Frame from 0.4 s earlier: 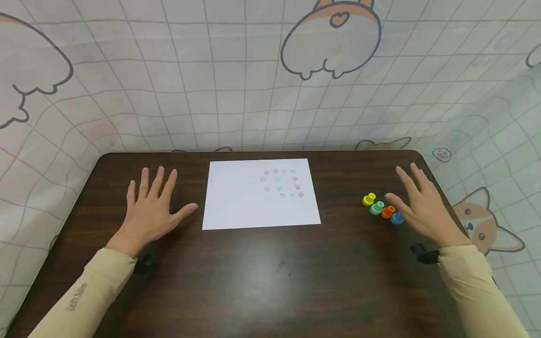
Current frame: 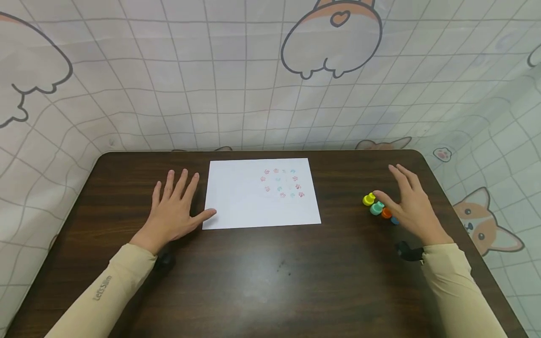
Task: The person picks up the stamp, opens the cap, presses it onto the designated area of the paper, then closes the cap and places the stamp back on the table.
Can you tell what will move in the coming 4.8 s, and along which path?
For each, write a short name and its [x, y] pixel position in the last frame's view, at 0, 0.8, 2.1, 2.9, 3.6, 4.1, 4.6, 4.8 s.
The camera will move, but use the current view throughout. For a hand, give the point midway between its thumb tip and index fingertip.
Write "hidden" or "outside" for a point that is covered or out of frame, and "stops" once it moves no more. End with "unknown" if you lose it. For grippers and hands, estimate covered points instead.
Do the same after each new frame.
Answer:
white paper sheet with stamp marks: [260, 192] [260, 192] hidden [263, 200] [265, 207] [266, 211] stops
yellow stamp: [369, 198] [369, 198] [363, 203] [350, 200] [334, 205] [331, 206] [326, 211] [326, 211]
yellow stamp cap: [366, 202] [366, 202] [360, 206] [344, 203] [327, 209] [324, 210] [320, 214] [321, 214]
right hand: [377, 179] [365, 188] [357, 200] [345, 198] [329, 202] [326, 202] [323, 206] [323, 207]

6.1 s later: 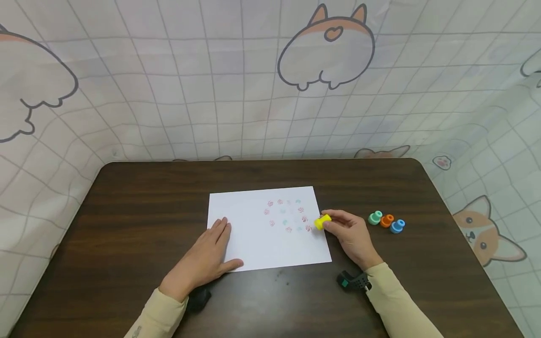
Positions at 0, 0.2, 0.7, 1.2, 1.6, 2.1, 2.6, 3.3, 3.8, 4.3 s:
yellow stamp: [324, 221] [323, 221] [322, 226] [319, 231] [312, 240] [299, 253] [297, 255] [297, 256] [297, 256] [301, 250]
yellow stamp cap: [319, 224] [317, 226] [316, 230] [313, 236] [305, 244] [292, 256] [289, 258] [288, 258] stops
left hand: [237, 240] [235, 244] [233, 246] [257, 229] [276, 237] [286, 250] stops
right hand: [321, 216] [320, 217] [318, 222] [315, 227] [308, 237] [297, 248] [296, 252] [293, 253] [293, 253] [298, 247]

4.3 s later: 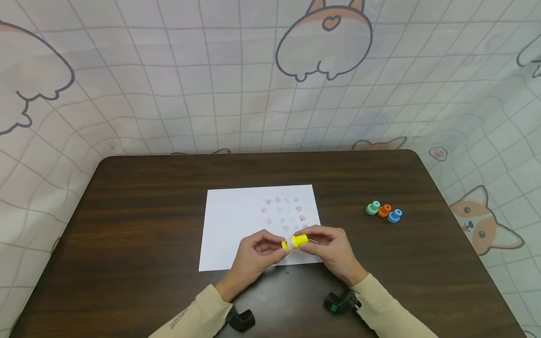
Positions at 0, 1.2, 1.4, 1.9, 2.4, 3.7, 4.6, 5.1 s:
yellow stamp: [300, 240] [318, 226] [317, 226] [317, 227] [315, 230] [312, 232] stops
yellow stamp cap: [285, 246] [242, 227] [238, 226] stops
left hand: [284, 245] [243, 224] [239, 222] stops
right hand: [297, 237] [314, 223] [314, 223] [313, 224] [313, 227] [308, 231] stops

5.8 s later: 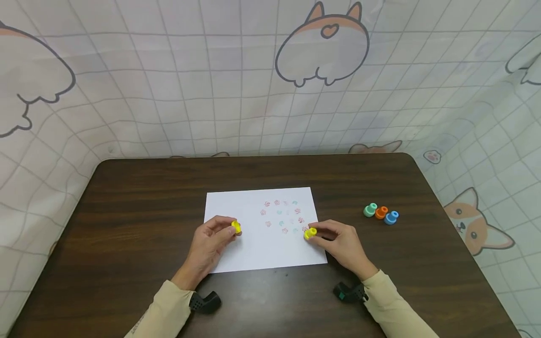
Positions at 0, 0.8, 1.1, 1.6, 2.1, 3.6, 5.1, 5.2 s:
yellow stamp: [310, 233] [311, 216] [303, 217] [296, 221] [292, 224] [293, 228] [345, 229] [352, 228]
yellow stamp cap: [237, 227] [256, 221] [268, 223] [280, 225] [283, 226] [283, 231] [337, 230] [343, 228]
left hand: [235, 223] [257, 219] [267, 219] [279, 222] [281, 224] [283, 229] [246, 208] [246, 209]
right hand: [307, 230] [308, 214] [300, 215] [294, 218] [288, 222] [288, 226] [341, 225] [347, 224]

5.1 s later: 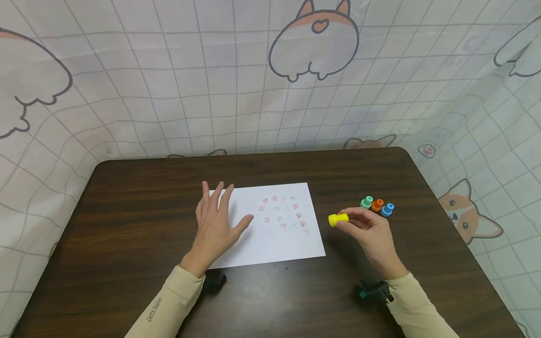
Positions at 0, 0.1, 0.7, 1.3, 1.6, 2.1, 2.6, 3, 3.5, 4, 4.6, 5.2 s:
yellow stamp: [341, 219] [347, 218] [374, 217] [389, 218] [390, 218] [392, 217] [396, 219] [398, 219] [402, 217] [412, 220] hidden hidden
yellow stamp cap: [332, 221] [338, 219] [366, 218] [380, 219] [382, 219] [384, 219] [388, 221] [392, 222] [396, 220] [406, 221] [407, 222] hidden
left hand: [243, 201] [243, 202] [241, 206] [247, 216] [246, 217] unknown
right hand: [336, 215] [343, 214] [369, 215] [383, 215] [384, 215] [386, 214] [389, 215] [392, 214] [395, 212] [405, 215] [407, 206] [386, 201]

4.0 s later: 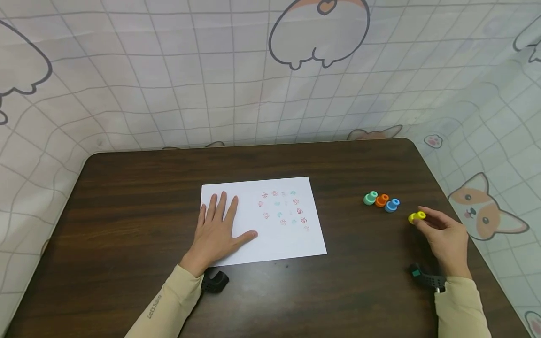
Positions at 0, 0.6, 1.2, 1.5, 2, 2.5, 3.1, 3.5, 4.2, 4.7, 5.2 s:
blue stamp: [392, 205] [392, 205] [392, 205] [392, 205] [392, 207] [391, 208] [391, 205] [396, 201] [388, 188] [377, 181] [368, 176]
right hand: [411, 212] [414, 203] [392, 198] [389, 197] [387, 199] [386, 202] [385, 201] [390, 196] [381, 184] [373, 178] [365, 173]

